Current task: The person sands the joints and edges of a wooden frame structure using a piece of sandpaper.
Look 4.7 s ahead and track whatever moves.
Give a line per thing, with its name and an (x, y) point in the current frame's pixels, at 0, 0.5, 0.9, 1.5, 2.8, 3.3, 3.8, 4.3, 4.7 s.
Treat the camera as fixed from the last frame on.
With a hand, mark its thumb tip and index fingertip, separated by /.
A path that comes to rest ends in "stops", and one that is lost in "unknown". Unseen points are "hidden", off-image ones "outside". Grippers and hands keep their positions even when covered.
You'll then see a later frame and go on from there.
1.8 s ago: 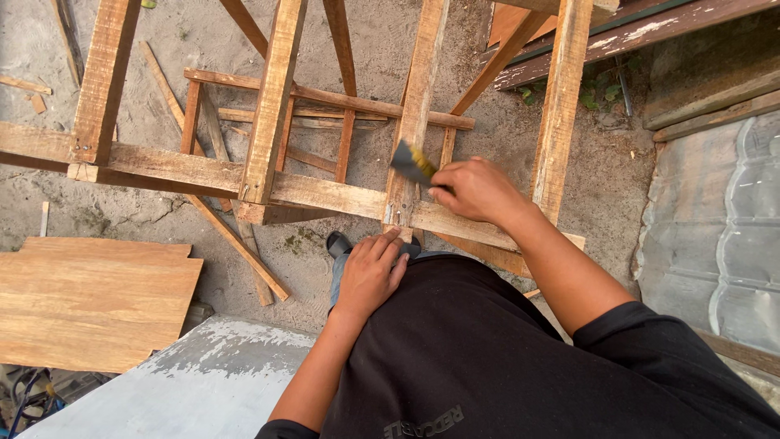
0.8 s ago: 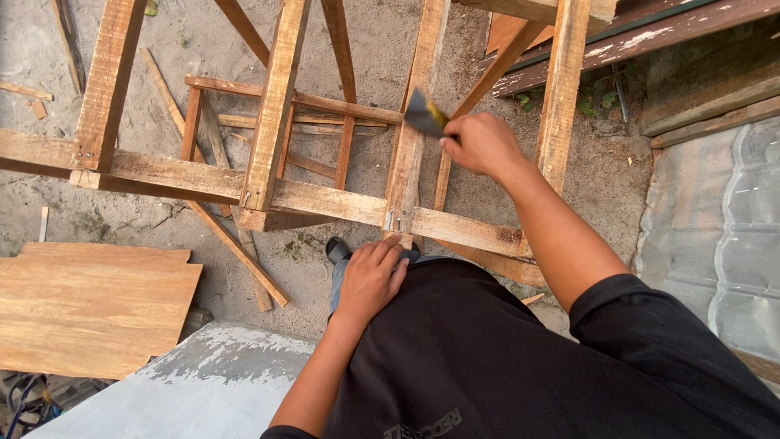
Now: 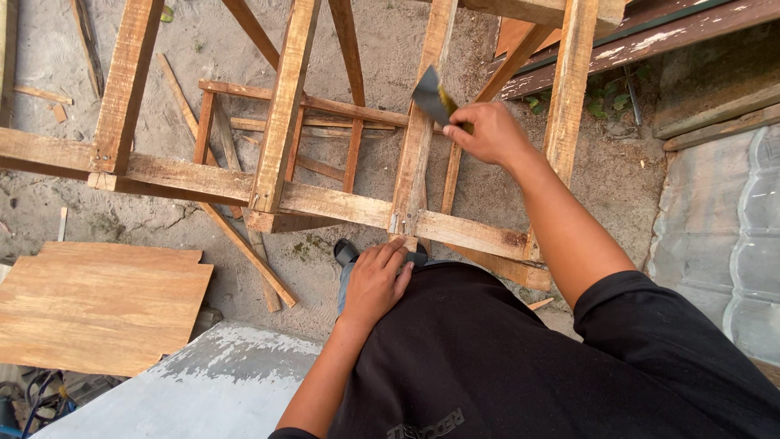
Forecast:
folded gray and yellow sandpaper: (434, 98) (465, 86) (436, 116) (454, 101) (462, 96) (433, 117) (461, 87) (459, 63) (457, 56)
right hand: (441, 129)/(446, 126) (455, 117)/(465, 117) (442, 140)/(448, 146) (450, 134)/(457, 141) (463, 131)/(468, 141) (440, 137)/(446, 139) (461, 122)/(469, 125) (460, 102)/(471, 104) (462, 94)/(472, 99)

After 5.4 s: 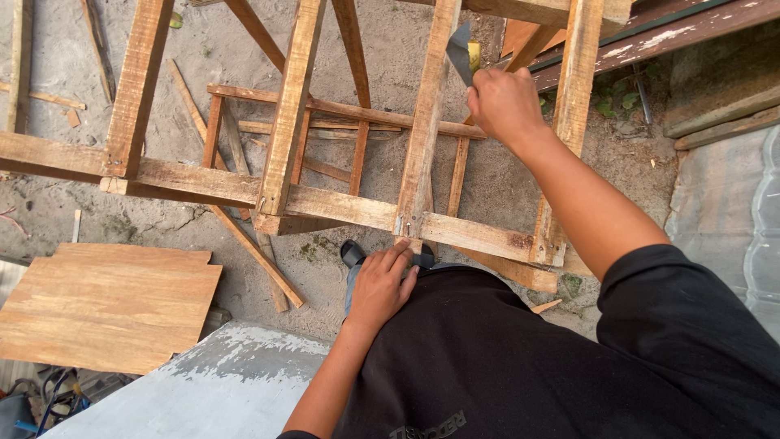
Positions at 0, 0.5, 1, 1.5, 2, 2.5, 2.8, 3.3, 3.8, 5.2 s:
folded gray and yellow sandpaper: (463, 52) (427, 124) (468, 105) (433, 144) (412, 171) (440, 121) (430, 145) (445, 226) (441, 217) (474, 209)
left hand: (416, 268)/(409, 251) (415, 268)/(409, 253) (415, 267)/(408, 249) (416, 269)/(409, 251) (417, 269)/(409, 250) (418, 268)/(410, 251) (417, 270)/(408, 252) (414, 268)/(409, 251) (409, 278)/(408, 248) (408, 290)/(412, 240)
right hand: (461, 94)/(472, 102) (446, 139)/(453, 142) (458, 142)/(466, 152) (447, 163)/(454, 167) (435, 185)/(443, 186) (445, 164)/(451, 166) (443, 186)/(453, 186) (474, 241)/(483, 239) (466, 239)/(474, 244) (458, 237)/(462, 244)

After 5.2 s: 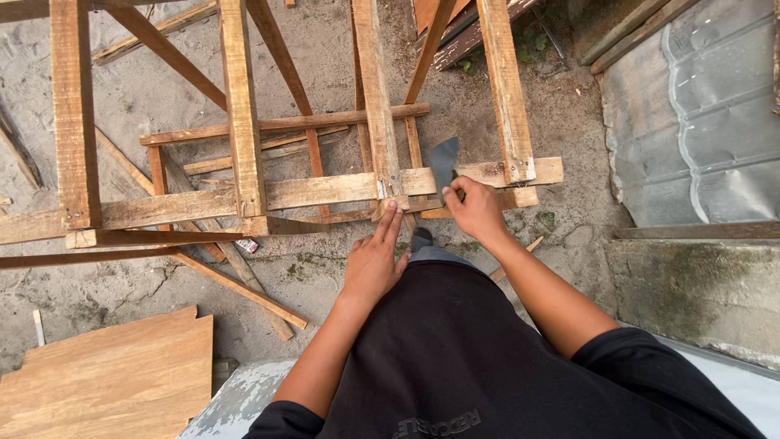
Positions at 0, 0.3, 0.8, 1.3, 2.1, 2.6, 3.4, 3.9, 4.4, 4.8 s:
folded gray and yellow sandpaper: (444, 162) (449, 157) (429, 179) (439, 171) (459, 135) (414, 183) (452, 178) (479, 120) (480, 168) (472, 127)
left hand: (408, 257)/(397, 208) (405, 258)/(397, 208) (407, 255)/(394, 209) (410, 254)/(393, 207) (412, 255)/(393, 208) (415, 251)/(391, 208) (447, 241)/(418, 209) (445, 245)/(423, 211) (446, 238)/(428, 216) (453, 232)/(430, 217)
right hand: (437, 192)/(443, 199) (441, 189)/(448, 193) (448, 196)/(455, 197) (460, 196)/(468, 199) (467, 174)/(472, 180) (446, 184)/(452, 185) (492, 179)/(495, 176) (503, 140)/(514, 140) (505, 154)/(515, 150) (503, 144)/(513, 143)

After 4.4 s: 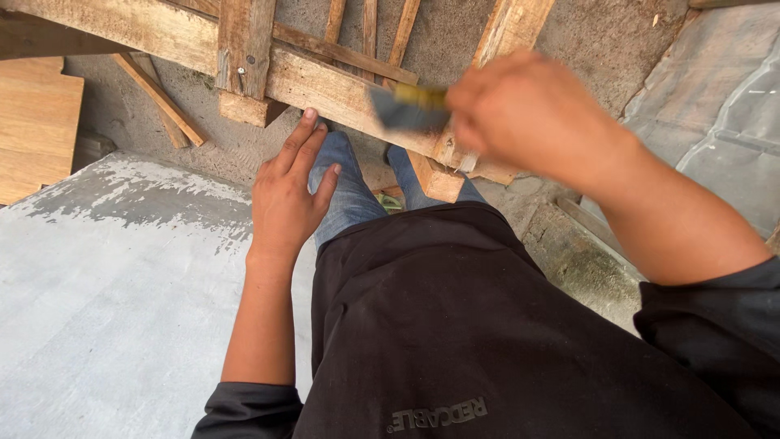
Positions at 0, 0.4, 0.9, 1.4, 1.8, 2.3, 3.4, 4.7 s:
folded gray and yellow sandpaper: (408, 107) (437, 27) (433, 56) (459, 85) (443, 118) (428, 133) (514, 38) (498, 68)
left hand: (336, 168)/(323, 129) (347, 165)/(324, 131) (345, 161)/(319, 130) (344, 152)/(312, 118) (351, 153)/(319, 117) (401, 175)/(393, 133) (406, 185)/(400, 123) (399, 187)/(401, 122)
right hand: (452, 108)/(470, 108) (466, 86)/(482, 91) (472, 97)/(473, 87) (505, 115)/(515, 117) (488, 142)/(502, 138) (471, 164)/(478, 153) (511, 106)/(522, 115) (513, 124)/(524, 123)

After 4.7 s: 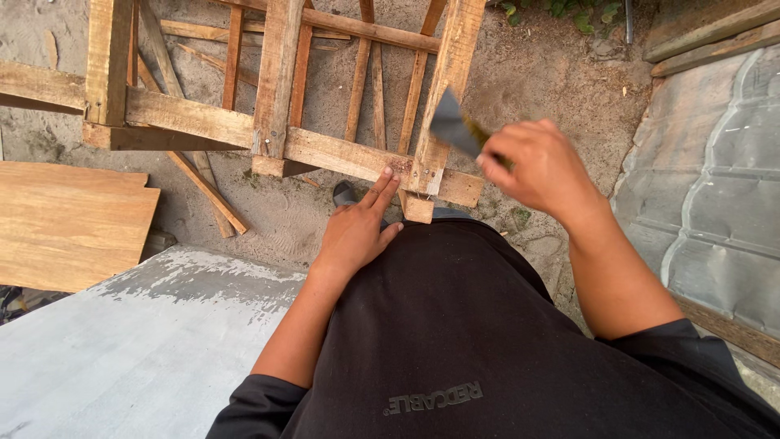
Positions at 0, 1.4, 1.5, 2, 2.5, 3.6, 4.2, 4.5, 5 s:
folded gray and yellow sandpaper: (456, 124) (471, 134) (512, 97) (468, 134) (482, 119) (483, 100) (463, 121) (443, 130) (443, 133)
left hand: (398, 229)/(393, 176) (396, 228)/(390, 175) (398, 227)/(391, 173) (391, 227)/(387, 175) (395, 228)/(388, 176) (421, 220)/(418, 164) (418, 218)/(414, 164) (410, 223)/(403, 172) (405, 224)/(398, 173)
right hand: (476, 162)/(486, 162) (498, 163)/(505, 165) (515, 142)/(520, 146) (483, 155)/(486, 163) (492, 147)/(492, 154) (508, 136)/(516, 126) (483, 150)/(488, 136) (464, 164)/(457, 131) (463, 160)/(443, 136)

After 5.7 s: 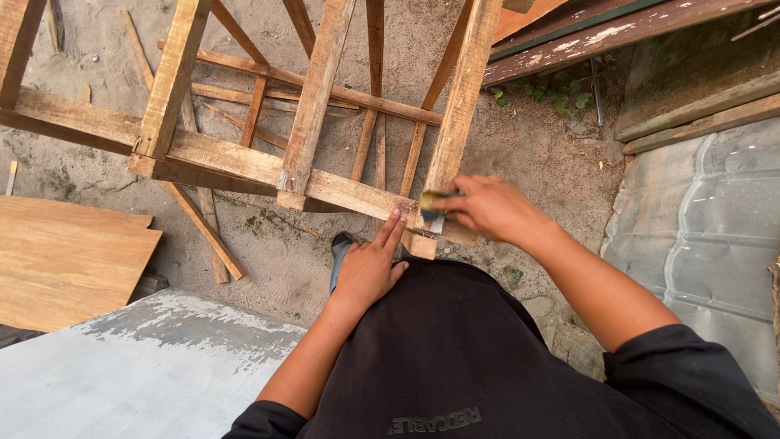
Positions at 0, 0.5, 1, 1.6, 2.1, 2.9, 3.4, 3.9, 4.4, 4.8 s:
folded gray and yellow sandpaper: (433, 204) (435, 202) (449, 171) (444, 178) (422, 217) (449, 184) (456, 158) (448, 163) (443, 174) (465, 141)
left hand: (405, 267)/(401, 217) (405, 270)/(400, 218) (406, 270)/(400, 218) (405, 271)/(400, 220) (404, 271)/(400, 220) (399, 253)/(393, 211) (410, 219)/(390, 169) (407, 219)/(386, 176) stops
right hand: (459, 213)/(441, 197) (455, 214)/(435, 200) (457, 201)/(440, 189) (455, 208)/(437, 193) (443, 221)/(424, 206) (460, 203)/(463, 187) (457, 185)/(470, 180) (458, 189)/(461, 176) (460, 197)/(459, 186) (463, 180)/(472, 175)

